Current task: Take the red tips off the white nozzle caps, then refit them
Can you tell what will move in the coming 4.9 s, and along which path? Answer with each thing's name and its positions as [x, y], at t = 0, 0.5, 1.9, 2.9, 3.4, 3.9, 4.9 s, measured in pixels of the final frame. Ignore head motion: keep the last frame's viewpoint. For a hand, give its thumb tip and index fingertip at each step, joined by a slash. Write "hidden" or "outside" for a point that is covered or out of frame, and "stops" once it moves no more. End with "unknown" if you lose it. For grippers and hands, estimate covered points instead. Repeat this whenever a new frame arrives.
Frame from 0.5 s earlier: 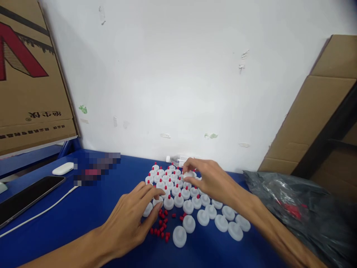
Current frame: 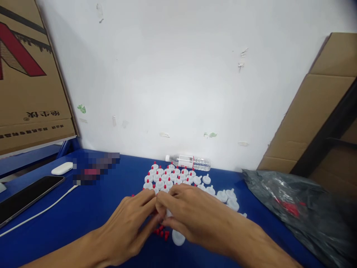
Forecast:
white nozzle cap: [169, 213] [213, 160] hidden [221, 181] stops
white nozzle cap: [195, 201] [195, 201] [195, 201] [192, 195] [174, 232] [169, 230] [200, 202]
left hand: [158, 213]/[162, 219] [158, 208]/[159, 219] [159, 212]/[170, 211] [159, 213]/[170, 211] [162, 229]/[163, 236] [161, 219]/[159, 232] [163, 215]/[172, 214]
right hand: [167, 219]/[161, 214] [210, 164]/[208, 161] [194, 194]/[197, 191] [192, 199]/[189, 197] [160, 245]/[172, 230] [172, 231]/[172, 222] [199, 192]/[196, 191]

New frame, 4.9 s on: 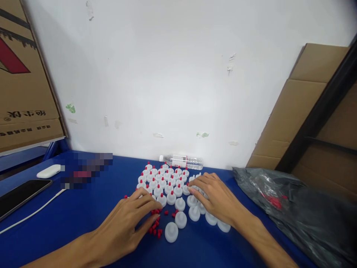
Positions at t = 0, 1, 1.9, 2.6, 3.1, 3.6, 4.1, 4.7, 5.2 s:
white nozzle cap: hidden hidden hidden [178, 191] [162, 219] [163, 224] [160, 221] [162, 223] [162, 215]
left hand: [156, 214]/[164, 213] [152, 220]/[155, 229] [155, 212]/[160, 218] [154, 213]/[165, 211] [155, 218]/[157, 218] [145, 225]/[158, 210] [151, 219]/[155, 228] [149, 218]/[150, 233] [147, 213]/[159, 210]
right hand: [191, 190]/[189, 190] [160, 228]/[153, 231] [188, 191]/[181, 191] [183, 197]/[174, 189] [163, 223]/[157, 224] [161, 227]/[159, 236] [154, 234]/[160, 236] [166, 223]/[167, 242] [166, 218]/[169, 239]

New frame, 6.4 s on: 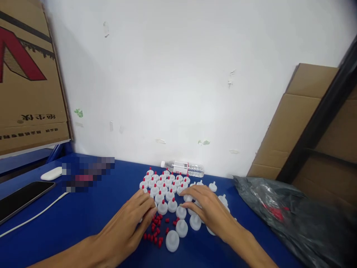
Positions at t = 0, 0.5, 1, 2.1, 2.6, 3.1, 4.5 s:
white nozzle cap: [180, 191] [180, 191] [180, 199] hidden [163, 220] [162, 220] [162, 230]
left hand: [157, 211]/[154, 222] [154, 210]/[154, 223] [154, 213]/[158, 223] [153, 212]/[159, 210] [154, 227]/[157, 231] [146, 217]/[158, 220] [145, 220]/[140, 236]
right hand: [184, 203]/[181, 195] [183, 203]/[176, 198] [184, 202]/[177, 200] [165, 217]/[155, 221] [164, 224]/[159, 235] [153, 229]/[155, 210] [160, 232]/[161, 216]

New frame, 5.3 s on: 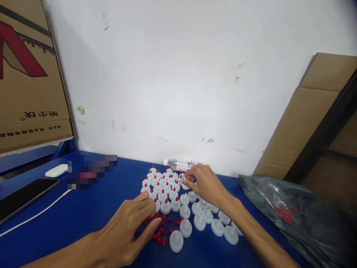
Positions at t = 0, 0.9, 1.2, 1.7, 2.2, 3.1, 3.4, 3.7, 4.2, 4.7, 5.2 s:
white nozzle cap: hidden [188, 179] [171, 191] [161, 209] [193, 174] [190, 185] [190, 185] [190, 185] [190, 185] [190, 185] hidden
white nozzle cap: hidden hidden hidden hidden hidden hidden [191, 173] [161, 204] [200, 174] [197, 184] hidden
left hand: [155, 218]/[148, 232] [155, 213]/[162, 218] [157, 204]/[155, 205] [154, 205]/[148, 218] [159, 213]/[161, 219] [157, 214]/[165, 220] [153, 202]/[161, 203] [154, 200]/[154, 205] [157, 214]/[159, 225] [153, 202]/[158, 205] [151, 202]/[144, 212]
right hand: [183, 180]/[184, 180] [190, 176]/[189, 175] [171, 192]/[167, 193] [158, 215]/[162, 210] [190, 174]/[190, 173] [188, 175]/[189, 182] [183, 174]/[185, 173] [159, 214]/[158, 203] [192, 169]/[189, 170] [189, 173]/[189, 178] [185, 169]/[185, 175]

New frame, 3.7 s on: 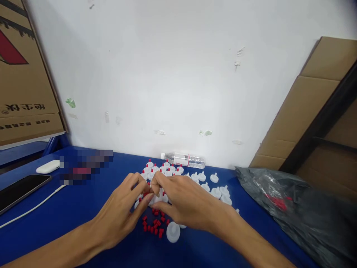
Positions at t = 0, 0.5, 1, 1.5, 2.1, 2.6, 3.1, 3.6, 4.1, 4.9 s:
white nozzle cap: [157, 197] [198, 166] [194, 177] hidden hidden hidden hidden hidden hidden hidden
white nozzle cap: hidden hidden [187, 172] [187, 172] [157, 205] [187, 183] [202, 178] stops
left hand: [150, 193]/[150, 198] [153, 207]/[155, 217] [149, 195]/[155, 198] [148, 195]/[141, 205] [147, 198]/[147, 209] [145, 201]/[141, 221] [155, 205]/[151, 216] [144, 204]/[154, 200] [129, 214]/[153, 176] [135, 220]/[154, 183]
right hand: [155, 207]/[154, 196] [189, 162]/[186, 163] [187, 166]/[187, 171] [182, 161]/[183, 168] [148, 223]/[149, 200] [187, 186]/[183, 185] [212, 173]/[212, 174] [211, 170]/[211, 174] [207, 170]/[206, 174] [205, 171]/[204, 174]

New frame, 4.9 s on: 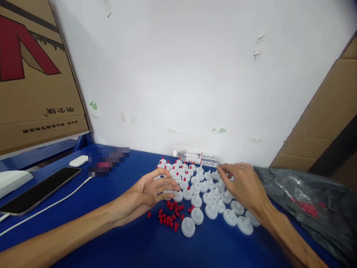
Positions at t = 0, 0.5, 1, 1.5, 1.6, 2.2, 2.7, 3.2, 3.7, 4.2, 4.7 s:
left hand: [152, 211]/[169, 178] [151, 212]/[166, 183] [154, 213]/[163, 187] [155, 213]/[157, 191] [155, 213]/[156, 192] [153, 213]/[159, 192] [155, 214]/[160, 193] [155, 215]/[161, 192] stops

